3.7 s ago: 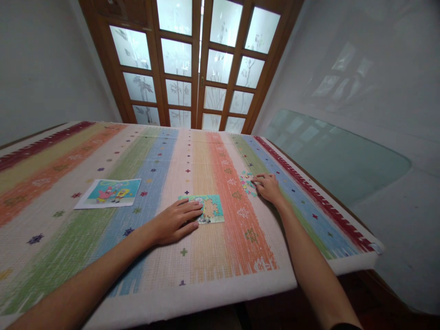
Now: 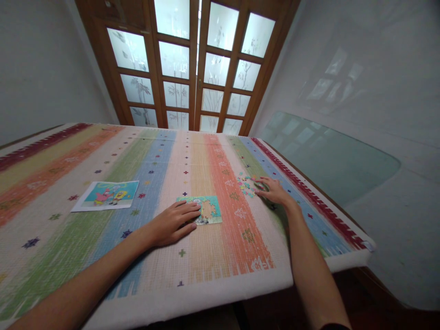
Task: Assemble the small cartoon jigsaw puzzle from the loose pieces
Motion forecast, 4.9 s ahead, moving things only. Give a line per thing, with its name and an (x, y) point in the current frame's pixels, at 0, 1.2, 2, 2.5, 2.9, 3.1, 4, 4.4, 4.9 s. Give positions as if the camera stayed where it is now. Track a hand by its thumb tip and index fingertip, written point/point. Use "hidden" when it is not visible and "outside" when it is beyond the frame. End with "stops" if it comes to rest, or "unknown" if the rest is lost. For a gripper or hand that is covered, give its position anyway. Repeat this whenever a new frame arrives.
small cartoon jigsaw piece: hidden hidden hidden hidden hidden hidden (254, 185) (218, 193) (187, 209)
left hand: (195, 226)/(203, 216) (194, 226)/(203, 216) (196, 225)/(203, 217) (197, 222)/(204, 216) (195, 221)/(203, 217) (195, 221)/(203, 217) (193, 220)/(203, 212) (188, 225)/(193, 199) (184, 228)/(189, 196)
right hand: (256, 190)/(253, 183) (256, 191)/(251, 189) (265, 188)/(255, 175) (261, 186)/(251, 173) (257, 185)/(248, 174) (255, 184)/(245, 176) (254, 185)/(253, 187) (218, 193)/(214, 193) (188, 211)/(183, 210)

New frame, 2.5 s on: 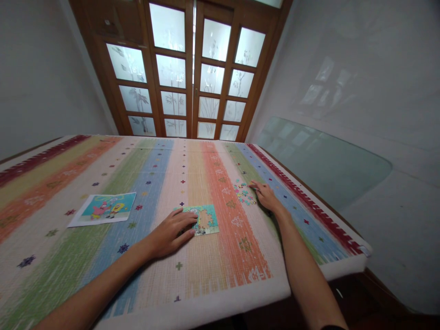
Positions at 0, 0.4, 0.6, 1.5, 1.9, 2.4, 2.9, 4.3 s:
small cartoon jigsaw piece: hidden hidden hidden (250, 192) (214, 202) (184, 219) (179, 223) hidden
left hand: (194, 232)/(201, 226) (192, 231)/(200, 227) (192, 232)/(200, 227) (190, 231)/(200, 223) (185, 236)/(190, 209) (181, 239)/(186, 207) (178, 237)/(185, 206) (179, 222)/(185, 212)
right hand: (257, 192)/(248, 180) (254, 192)/(245, 181) (251, 191)/(242, 182) (250, 192)/(250, 193) (215, 202)/(211, 202) (185, 221)/(180, 221) (180, 225)/(176, 225) (266, 191)/(259, 190)

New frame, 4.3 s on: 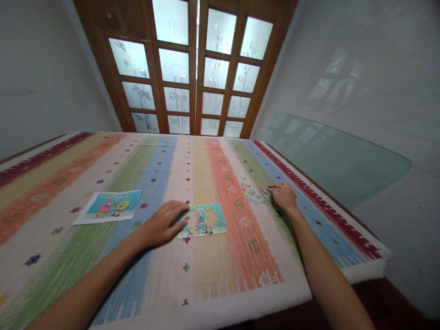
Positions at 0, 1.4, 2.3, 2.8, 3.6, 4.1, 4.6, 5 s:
small pink jigsaw piece: hidden (264, 191) (250, 192) (193, 217) (189, 221) hidden hidden hidden
left hand: (186, 221)/(191, 211) (187, 221)/(191, 213) (179, 215)/(191, 212) (184, 229)/(187, 196) (186, 218)/(192, 210) (186, 218)/(190, 212) stops
right hand: (274, 190)/(267, 188) (269, 192)/(263, 192) (251, 191)/(251, 194) (194, 219)/(192, 221) (209, 201)/(207, 203) (263, 179)/(261, 182) (267, 186)/(266, 188) (256, 194)/(256, 195)

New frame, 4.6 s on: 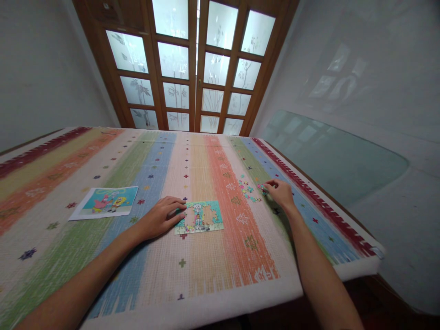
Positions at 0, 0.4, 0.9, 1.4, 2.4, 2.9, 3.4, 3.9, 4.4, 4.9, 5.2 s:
small turquoise jigsaw piece: hidden hidden hidden hidden hidden (253, 190) (252, 190) (252, 191) (247, 189) (214, 212) (214, 212)
left hand: (184, 215)/(187, 211) (183, 214)/(187, 211) (179, 211)/(187, 207) (176, 211)/(186, 201) (176, 212)/(186, 200) (177, 210)/(185, 200) (176, 209)/(184, 202) (178, 208)/(180, 205) stops
right hand: (265, 184)/(264, 186) (254, 191)/(254, 193) (247, 199)/(248, 198) (249, 196)/(248, 197) (258, 190)/(254, 189) (254, 191)/(251, 192) (254, 193)/(250, 190) (252, 192)/(251, 191) (247, 190)/(248, 190) (215, 215)/(213, 214) (215, 213)/(214, 215)

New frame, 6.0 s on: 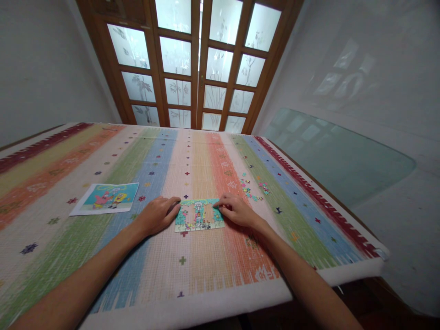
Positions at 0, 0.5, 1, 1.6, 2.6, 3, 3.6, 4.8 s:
left hand: (179, 206)/(181, 204) (178, 203)/(180, 196) (162, 264)/(172, 239) (172, 214)/(177, 205) (176, 204)/(181, 195) (177, 205)/(182, 196) (177, 205)/(182, 199) (178, 206)/(182, 202)
right hand: (221, 208)/(213, 209) (223, 207)/(215, 207) (223, 207)/(216, 209) (223, 203)/(218, 204) (274, 185)/(268, 184) (270, 186)/(265, 184) (269, 187)/(264, 186) (256, 186)/(248, 182)

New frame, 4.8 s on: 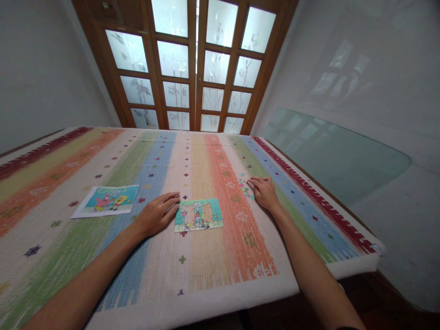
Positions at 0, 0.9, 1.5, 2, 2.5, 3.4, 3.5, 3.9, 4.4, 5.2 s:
right hand: (254, 186)/(246, 182) (255, 189)/(250, 184) (249, 191)/(246, 190) (248, 190)/(245, 188) (247, 188)/(243, 186) (242, 192)/(240, 190) (242, 192)/(240, 191) (242, 191)/(240, 187) (239, 193)/(236, 183) (235, 196)/(232, 186)

